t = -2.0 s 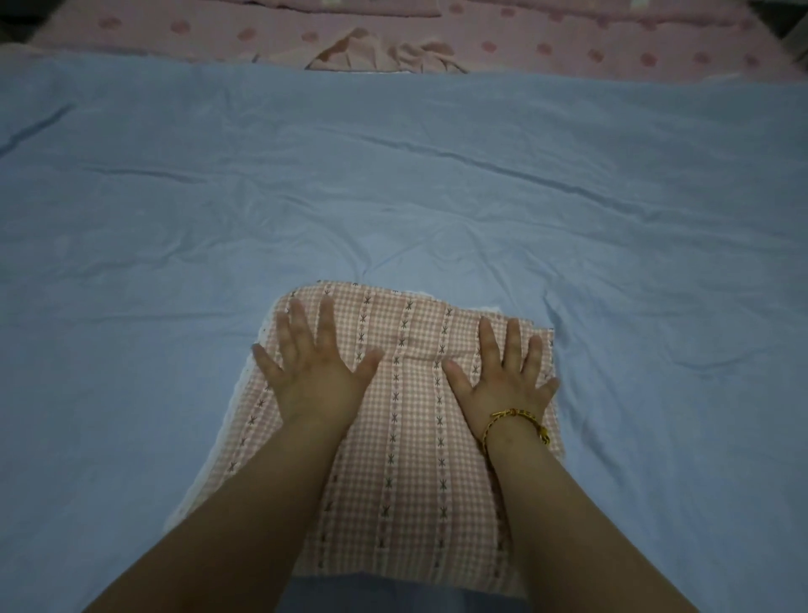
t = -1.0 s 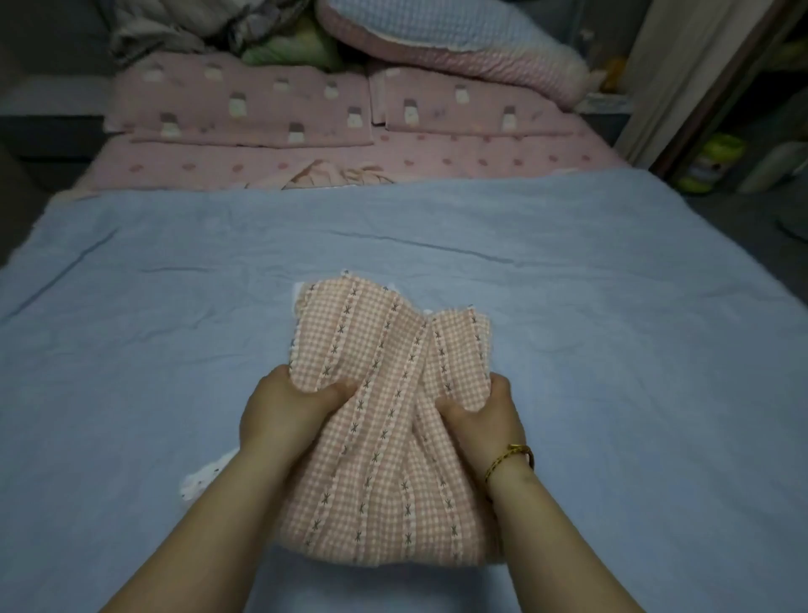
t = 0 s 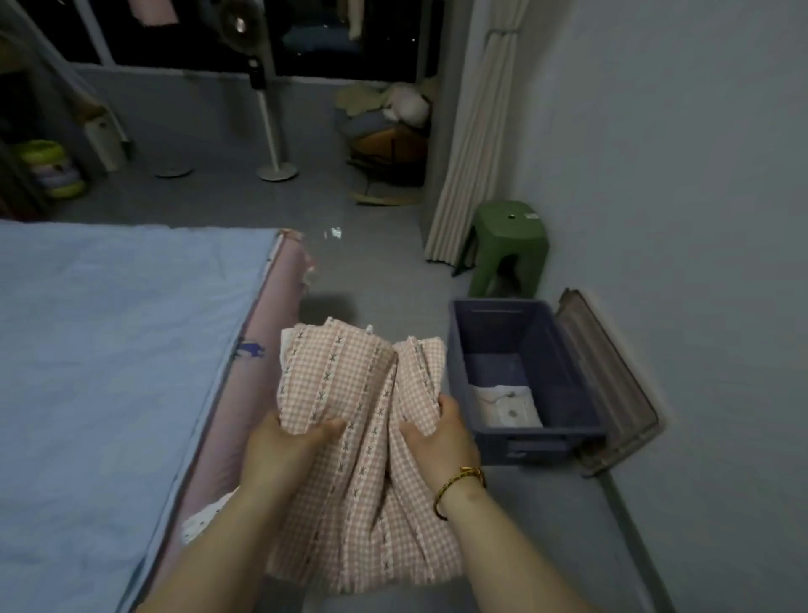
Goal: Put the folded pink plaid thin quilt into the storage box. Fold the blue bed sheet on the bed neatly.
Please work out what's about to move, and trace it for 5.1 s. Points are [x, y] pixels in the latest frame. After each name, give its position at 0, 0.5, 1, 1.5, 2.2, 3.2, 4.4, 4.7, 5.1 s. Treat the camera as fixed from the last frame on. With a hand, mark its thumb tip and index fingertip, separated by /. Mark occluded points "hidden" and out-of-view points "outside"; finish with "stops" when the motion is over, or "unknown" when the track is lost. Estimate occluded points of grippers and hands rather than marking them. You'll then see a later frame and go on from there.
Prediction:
pink plaid thin quilt: [364, 455] [488, 369] [528, 337] [507, 380] [508, 408] [505, 418] hidden hidden hidden
left hand: [350, 421]/[315, 411] [464, 342]/[441, 345] [499, 315]/[489, 319] [490, 375]/[480, 378] [513, 390]/[506, 377] [497, 403]/[495, 391] [294, 260]/[298, 257] [53, 591]/[80, 556] unknown
right hand: [402, 414]/[423, 392] [530, 347]/[530, 339] [570, 325]/[567, 325] [540, 366]/[537, 360] [513, 390]/[520, 379] [514, 407]/[522, 399] [437, 202]/[452, 206] [318, 269]/[336, 274] outside

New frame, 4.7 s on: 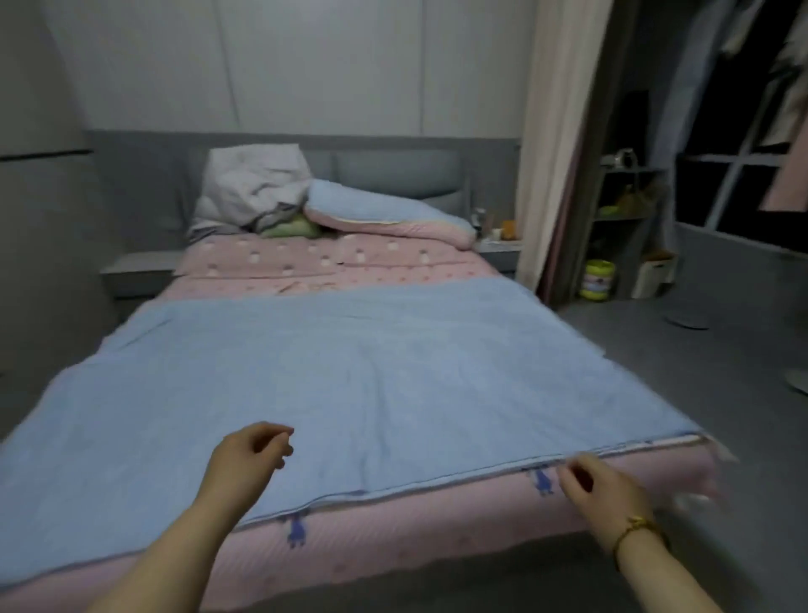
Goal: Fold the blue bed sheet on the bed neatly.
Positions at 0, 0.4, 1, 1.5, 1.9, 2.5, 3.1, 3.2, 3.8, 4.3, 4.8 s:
light blue bed sheet: [341, 373] [341, 373] [341, 373] [341, 373] [341, 373] [341, 373] [341, 373] [341, 373] [174, 321] [136, 284] [109, 284]
left hand: [282, 433]/[295, 434] outside outside outside outside outside/[12, 318] [115, 322]/[125, 318] [125, 320]/[135, 315] [121, 311]/[122, 314] [84, 302]/[78, 309] [49, 299]/[63, 313]
right hand: [554, 462]/[557, 481] [164, 474]/[177, 463] outside outside outside [46, 336]/[70, 325] [120, 345]/[148, 342] [115, 335]/[147, 343] [121, 348]/[149, 346] [121, 294]/[116, 299] [96, 307]/[103, 313]

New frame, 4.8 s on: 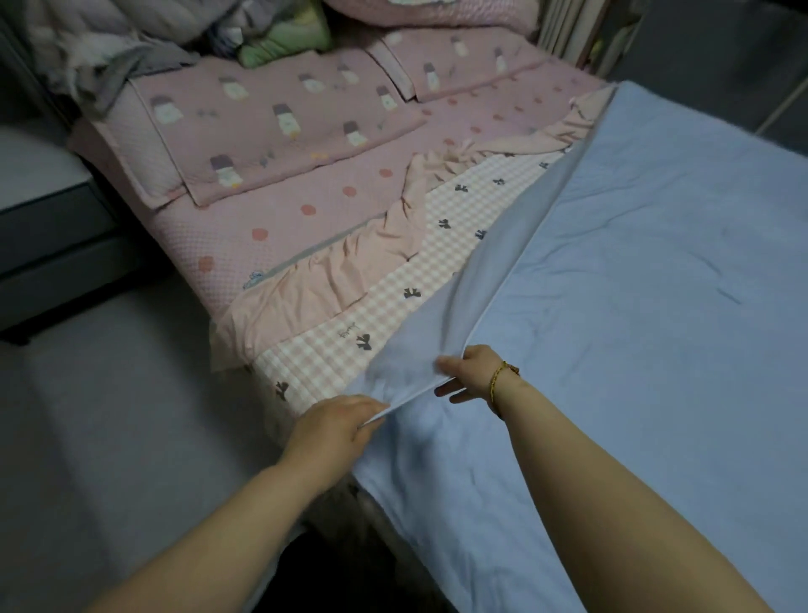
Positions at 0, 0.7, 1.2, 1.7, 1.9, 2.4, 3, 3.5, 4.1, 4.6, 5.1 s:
light blue bed sheet: [631, 316] [677, 357] [678, 384] [666, 393] [641, 403] [620, 405] [661, 398] [637, 387] [592, 402] [596, 399] [593, 396]
left hand: [381, 415]/[388, 416] outside outside outside outside outside outside outside outside outside outside
right hand: [435, 362]/[430, 363] outside outside outside outside outside outside outside outside outside outside

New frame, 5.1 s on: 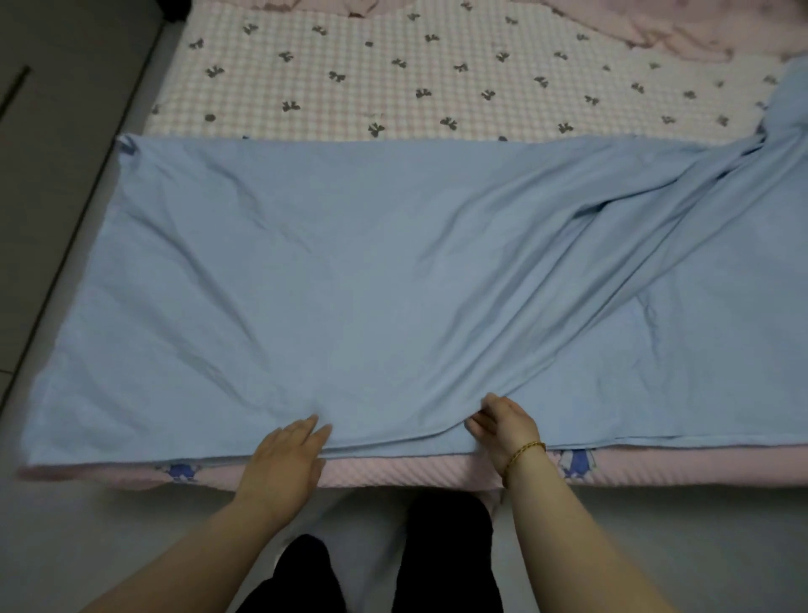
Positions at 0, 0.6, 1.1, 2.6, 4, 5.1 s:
light blue bed sheet: [454, 291] [525, 285] [539, 288] [693, 287] [755, 295] outside
left hand: [315, 474]/[320, 444] [492, 384]/[490, 379] [526, 423]/[527, 415] [769, 351]/[721, 370] outside/[803, 406] outside
right hand: [481, 397]/[484, 403] [577, 309]/[580, 318] [655, 384]/[641, 382] [747, 310]/[769, 288] outside outside

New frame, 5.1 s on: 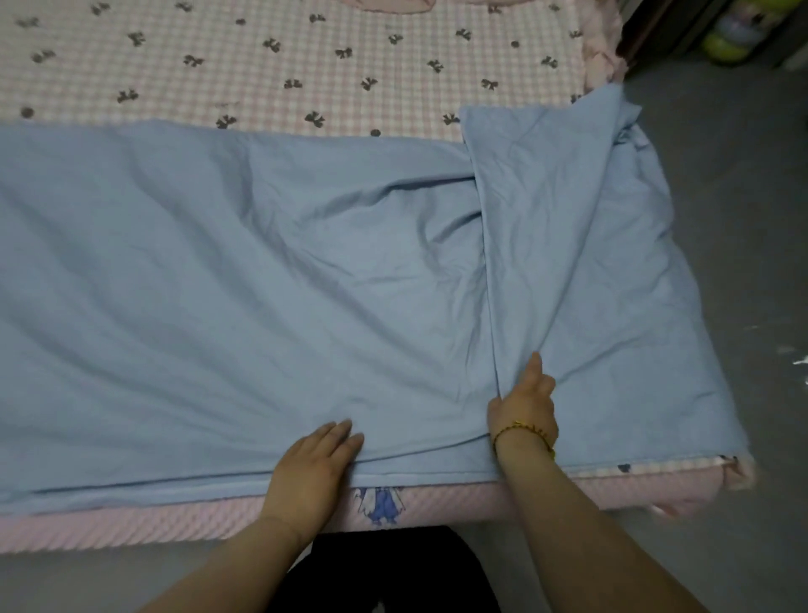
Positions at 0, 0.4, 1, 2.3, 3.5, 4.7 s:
light blue bed sheet: [328, 310] [356, 309] [427, 302] [480, 300] [592, 297] [640, 304]
left hand: [344, 466]/[356, 451] [417, 449]/[411, 425] [478, 445]/[472, 438] [556, 438]/[548, 427] [683, 436]/[664, 425] [752, 445]/[730, 445]
right hand: [503, 389]/[537, 349] [544, 318]/[534, 332] [602, 390]/[607, 385] [667, 355]/[654, 332] [782, 388]/[770, 377] [716, 396]/[702, 399]

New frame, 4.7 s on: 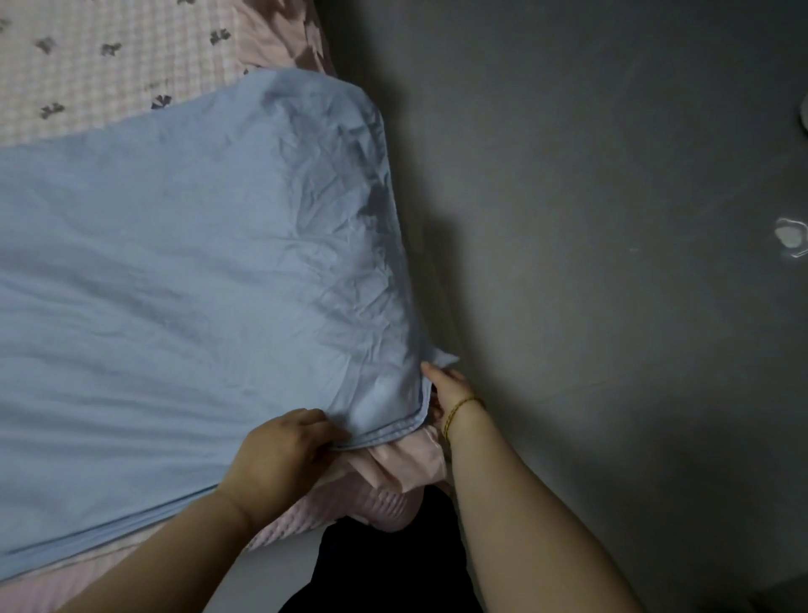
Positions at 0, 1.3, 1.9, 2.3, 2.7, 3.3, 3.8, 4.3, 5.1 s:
light blue bed sheet: [202, 297] [277, 284] [120, 259] outside hidden hidden outside outside outside
left hand: [334, 454]/[343, 450] [457, 370]/[459, 341] [414, 286]/[410, 288] [248, 105]/[263, 103] outside unknown
right hand: [417, 367]/[418, 370] [478, 364]/[478, 348] [465, 305]/[448, 288] [475, 171]/[450, 132] outside/[144, 9] [266, 2]/[268, 19] outside outside outside

